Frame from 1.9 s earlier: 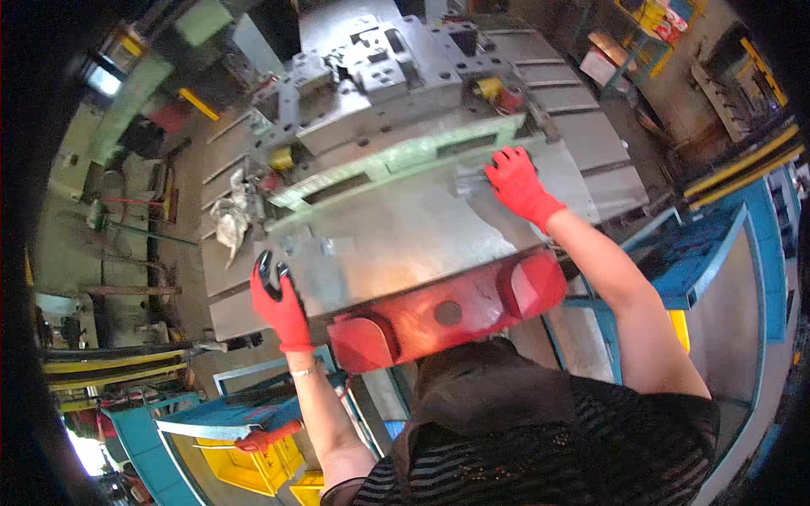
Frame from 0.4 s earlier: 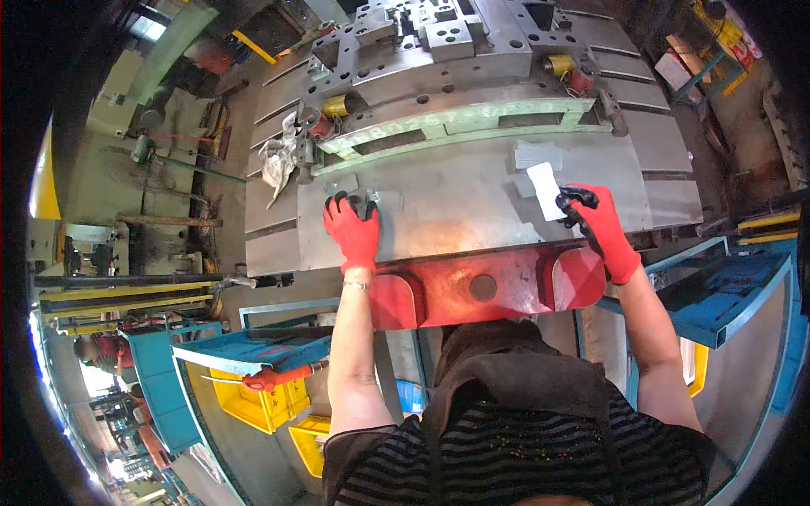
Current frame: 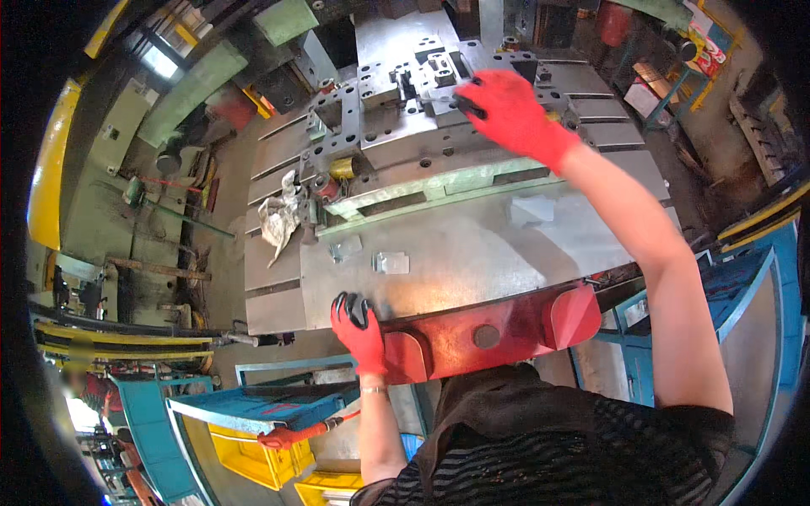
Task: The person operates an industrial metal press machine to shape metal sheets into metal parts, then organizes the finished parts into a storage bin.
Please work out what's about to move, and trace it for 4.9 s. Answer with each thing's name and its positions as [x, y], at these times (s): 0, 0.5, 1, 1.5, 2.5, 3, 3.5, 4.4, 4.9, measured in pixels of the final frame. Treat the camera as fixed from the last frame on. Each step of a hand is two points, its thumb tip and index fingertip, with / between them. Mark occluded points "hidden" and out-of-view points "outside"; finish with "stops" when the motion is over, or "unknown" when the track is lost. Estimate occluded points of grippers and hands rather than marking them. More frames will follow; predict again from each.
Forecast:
small metal sheet: [451, 96] [418, 57] [407, 74] [411, 73] [417, 73] stops
left hand: [367, 307]/[351, 297] [343, 355]/[329, 349] [345, 352]/[331, 345] [346, 357]/[330, 349] [373, 358]/[371, 350] [370, 346]/[366, 337] [372, 345]/[367, 335] [350, 371]/[345, 366] [352, 210]/[329, 184]
right hand: [472, 116]/[463, 94] [430, 70]/[431, 68] [424, 73]/[427, 72] [432, 77]/[430, 74] [567, 317]/[569, 306] [561, 318]/[565, 303] [569, 318]/[570, 307] [535, 216]/[529, 199] [545, 218]/[541, 202]

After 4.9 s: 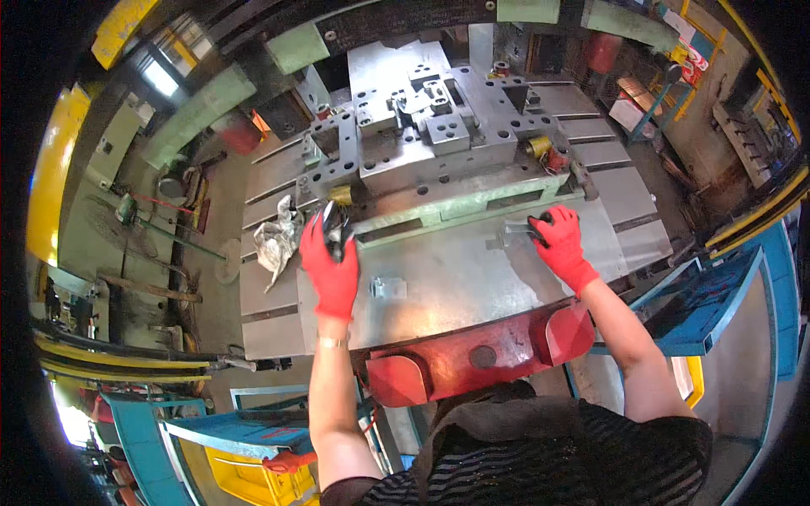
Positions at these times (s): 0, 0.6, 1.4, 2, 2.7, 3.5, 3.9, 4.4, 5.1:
small metal sheet: [415, 101] [387, 107] [378, 289] stops
small metal sheet: [519, 228] [560, 304] [504, 231] [411, 84] [397, 98] stops
left hand: [351, 237]/[328, 212] [382, 108]/[364, 107] [375, 288]/[346, 277] [353, 368]/[329, 359] [357, 364]/[336, 355] [363, 398]/[355, 391] [373, 383]/[365, 374] [371, 378]/[364, 365] [385, 390]/[381, 382]
right hand: [537, 239]/[533, 224] [570, 312]/[570, 300] [517, 239]/[517, 221] [423, 99]/[419, 96] [416, 104]/[412, 101] [589, 276]/[591, 259] [556, 332]/[559, 318] [557, 334]/[562, 320] [546, 261]/[546, 236]

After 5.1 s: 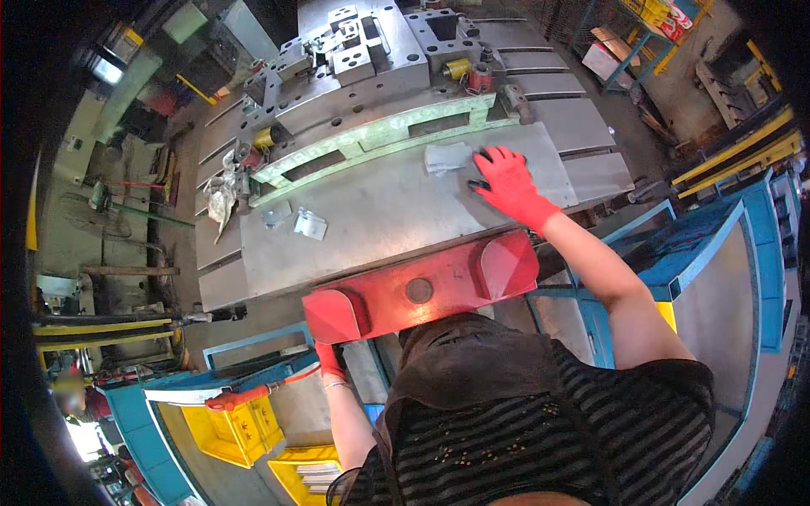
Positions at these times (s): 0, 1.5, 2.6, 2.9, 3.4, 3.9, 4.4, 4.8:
small metal sheet: [327, 44] [285, 61] [314, 223] stops
small metal sheet: hidden [429, 152] [322, 58] [324, 26] [314, 43] [303, 48] [328, 41] [328, 41]
left hand: [334, 332]/[331, 325] [279, 52]/[267, 56] [307, 219]/[284, 219] [307, 215]/[291, 214] [311, 218]/[294, 219] [304, 234]/[277, 228] [293, 330]/[279, 327] unknown
right hand: [480, 188]/[478, 161] [458, 166]/[452, 155] [345, 68]/[336, 56] [339, 40]/[337, 36] [335, 45]/[337, 45] [325, 49]/[327, 46] [498, 131]/[497, 109] [524, 271]/[523, 260]

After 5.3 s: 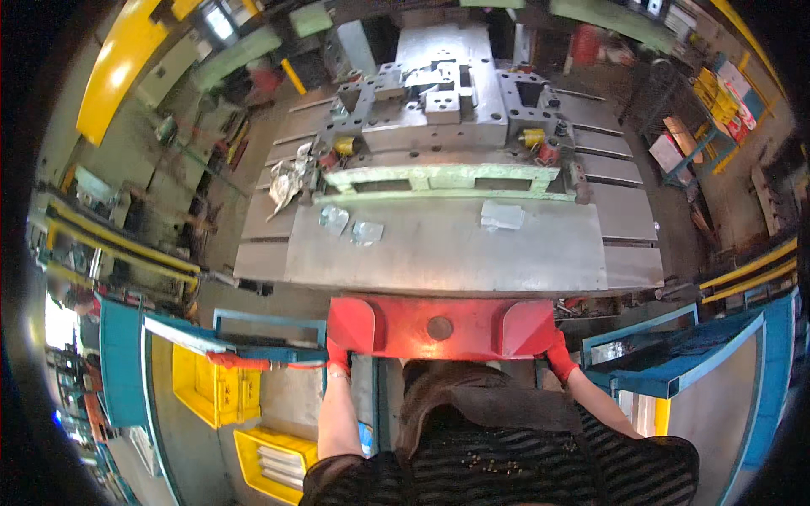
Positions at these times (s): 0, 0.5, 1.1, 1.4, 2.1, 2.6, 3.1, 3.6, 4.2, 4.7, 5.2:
small metal sheet: [424, 76] [424, 76] [424, 76] [424, 76] [424, 76] [429, 78] [389, 184] [363, 229] stops
small metal sheet: hidden hidden hidden hidden hidden [499, 214] [515, 203] [457, 233] [427, 85] [431, 67] [422, 75]
right hand: [539, 334]/[537, 331] [545, 331]/[542, 331] [566, 328]/[576, 319] [524, 245]/[531, 225] [523, 219]/[522, 212] [513, 231]/[514, 226] [529, 228]/[536, 222] [474, 233]/[470, 230] [437, 109]/[436, 95] [441, 83]/[441, 79] [438, 81]/[440, 81]

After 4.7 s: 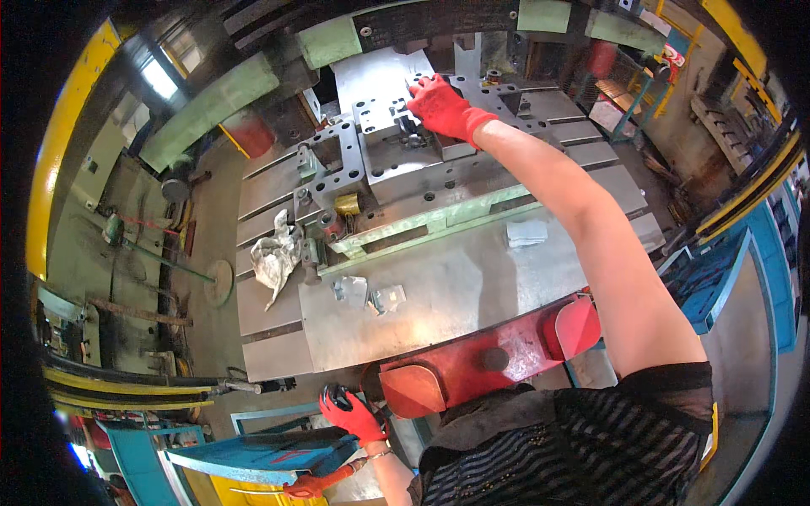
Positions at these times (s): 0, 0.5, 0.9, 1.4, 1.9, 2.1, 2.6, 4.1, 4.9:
small metal sheet: [413, 96] [401, 108] [412, 108] [412, 109] [412, 109] [412, 109] [412, 109] [412, 109] [386, 110]
right hand: [424, 112]/[422, 107] [418, 111]/[419, 110] [434, 125]/[427, 116] [600, 302]/[605, 290] [571, 324]/[568, 320] [571, 325]/[572, 320] [568, 325]/[571, 319] [531, 236]/[527, 222] [547, 264]/[547, 247]

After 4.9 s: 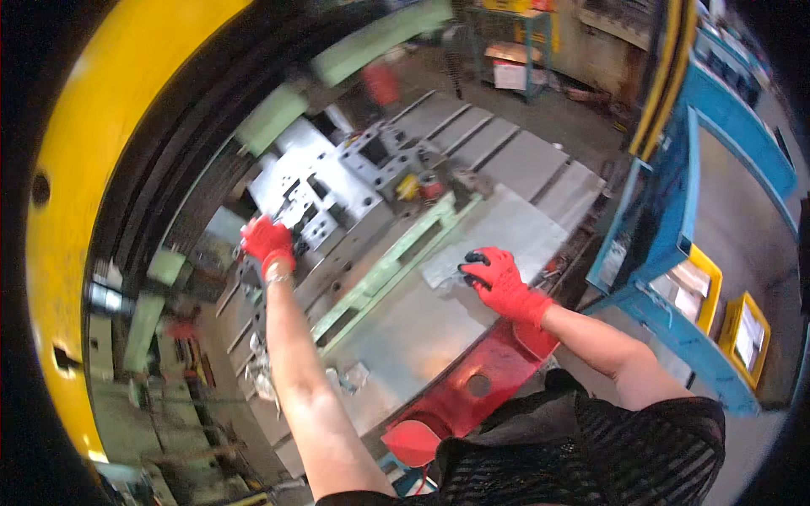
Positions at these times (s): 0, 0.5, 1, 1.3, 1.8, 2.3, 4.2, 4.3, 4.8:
small metal sheet: [278, 220] [311, 357] [357, 369] stops
small metal sheet: [452, 269] [526, 279] [486, 308] [411, 288] [284, 200] [286, 213] [289, 212] [289, 212] [283, 219]
left hand: [278, 224]/[269, 224] [297, 358]/[286, 358] [350, 371]/[334, 372] [353, 379]/[330, 382] [364, 446]/[349, 446] [359, 437]/[345, 436] [398, 446]/[396, 438] [398, 444]/[396, 436] [417, 450]/[414, 441]
right hand: [475, 284]/[466, 269] [535, 282]/[534, 269] [497, 306]/[494, 299] [432, 283]/[416, 269] [302, 208]/[297, 206] [303, 210]/[302, 208] [565, 318]/[557, 302] [559, 313]/[548, 298] [294, 238]/[282, 222]

